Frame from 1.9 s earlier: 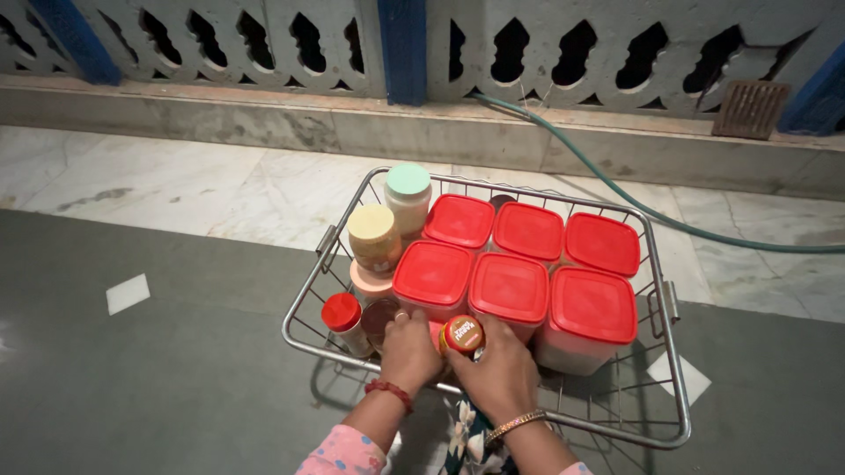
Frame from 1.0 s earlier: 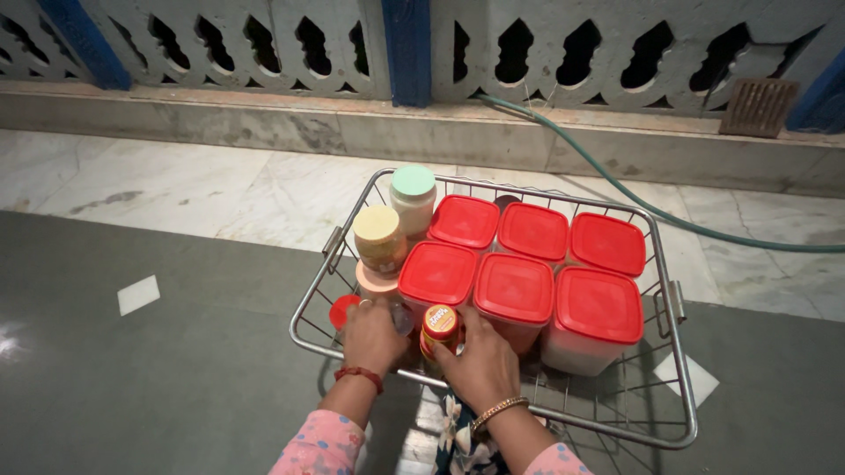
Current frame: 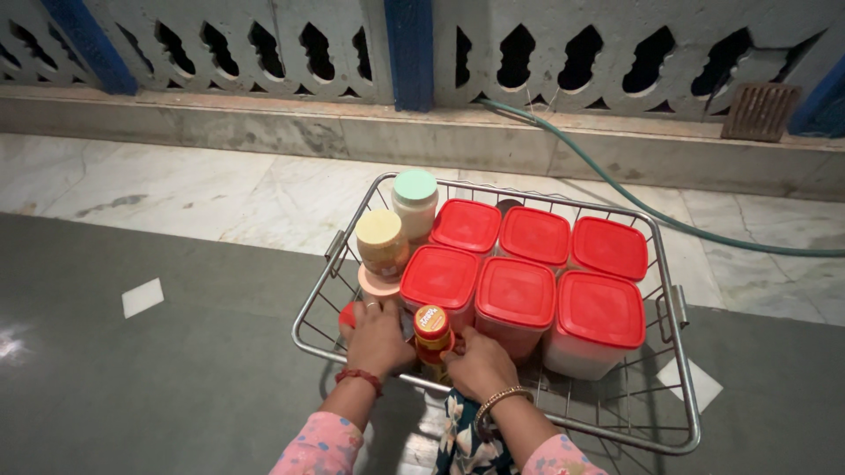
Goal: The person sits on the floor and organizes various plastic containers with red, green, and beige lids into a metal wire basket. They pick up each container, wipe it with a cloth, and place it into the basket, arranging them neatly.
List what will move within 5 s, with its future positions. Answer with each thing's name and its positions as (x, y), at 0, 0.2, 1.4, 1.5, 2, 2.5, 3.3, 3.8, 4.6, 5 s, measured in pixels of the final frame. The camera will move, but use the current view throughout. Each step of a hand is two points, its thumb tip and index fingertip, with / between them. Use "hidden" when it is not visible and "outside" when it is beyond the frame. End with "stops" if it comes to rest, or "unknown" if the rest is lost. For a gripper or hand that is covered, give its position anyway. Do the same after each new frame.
metal wire basket: (499, 310) (499, 310) (499, 310) (499, 310) (499, 310) (499, 310) (489, 317) (492, 327) (492, 333) (502, 318)
small spice jar with printed orange lid: (432, 326) (427, 324) (437, 328) (440, 329) (440, 329) (442, 339) stops
yellow jar with red lid: (433, 355) (431, 352) (445, 356) (445, 357) (446, 359) (447, 364) (454, 409) stops
dark brown jar: (403, 326) (401, 325) (406, 326) (408, 326) (405, 324) (399, 319) (391, 356) stops
dark floral cloth: (467, 441) (467, 441) (467, 441) (467, 441) (467, 441) (467, 441) (467, 441) (475, 459) outside outside
left hand: (414, 346)/(392, 310) (412, 348)/(395, 307) (426, 360)/(395, 301) (428, 360)/(396, 301) (406, 339)/(388, 297) (410, 347)/(390, 306) (428, 405)/(405, 363) (435, 426)/(419, 408) (507, 463)/(502, 445) (517, 431)/(500, 422)
right hand: (444, 354)/(459, 337) (446, 352)/(459, 338) (450, 353)/(462, 342) (452, 352)/(463, 343) (453, 351)/(466, 350) (456, 357)/(467, 354) (468, 400)/(478, 399) (498, 426)/(499, 422) (539, 435)/(578, 420) (542, 439)/(574, 419)

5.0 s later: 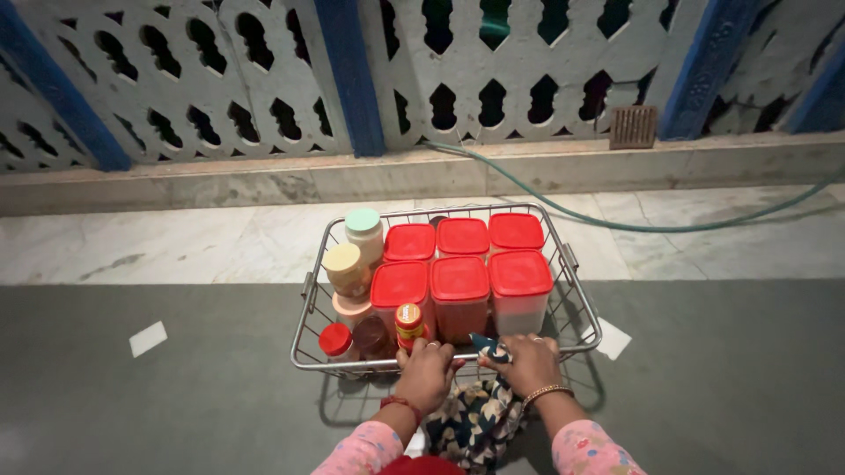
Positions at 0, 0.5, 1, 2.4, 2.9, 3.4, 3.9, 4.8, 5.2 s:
metal wire basket: (442, 289) (438, 280) (446, 277) (452, 261) stops
dark floral cloth: (475, 416) (477, 404) (488, 389) (477, 379) (464, 381) (464, 381) (464, 381) (476, 360) (475, 362)
left hand: (461, 362)/(451, 361) (461, 346)/(450, 345) (441, 346)/(422, 337) (428, 316)/(413, 290) (444, 321)/(444, 286) (447, 332)/(448, 287) (457, 340)/(452, 292) (466, 352)/(456, 338) (462, 341)/(453, 332)
right hand: (478, 364)/(500, 350) (475, 344)/(498, 335) (493, 338)/(508, 324) (476, 297)/(481, 304) (449, 320)/(454, 277) (450, 326)/(462, 276) (457, 324)/(467, 267) (471, 294)/(465, 284) (484, 289)/(478, 281)

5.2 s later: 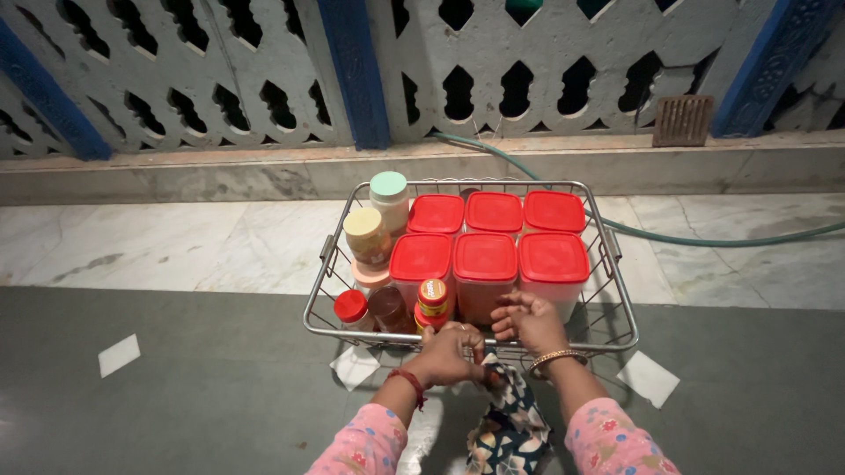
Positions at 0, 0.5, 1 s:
dark floral cloth: (508, 422) (513, 439) outside
left hand: (485, 381)/(473, 368) (495, 342)/(486, 335) (534, 336)/(529, 341)
right hand: (511, 310)/(503, 300) (499, 322)/(495, 312) (519, 322)/(518, 333)

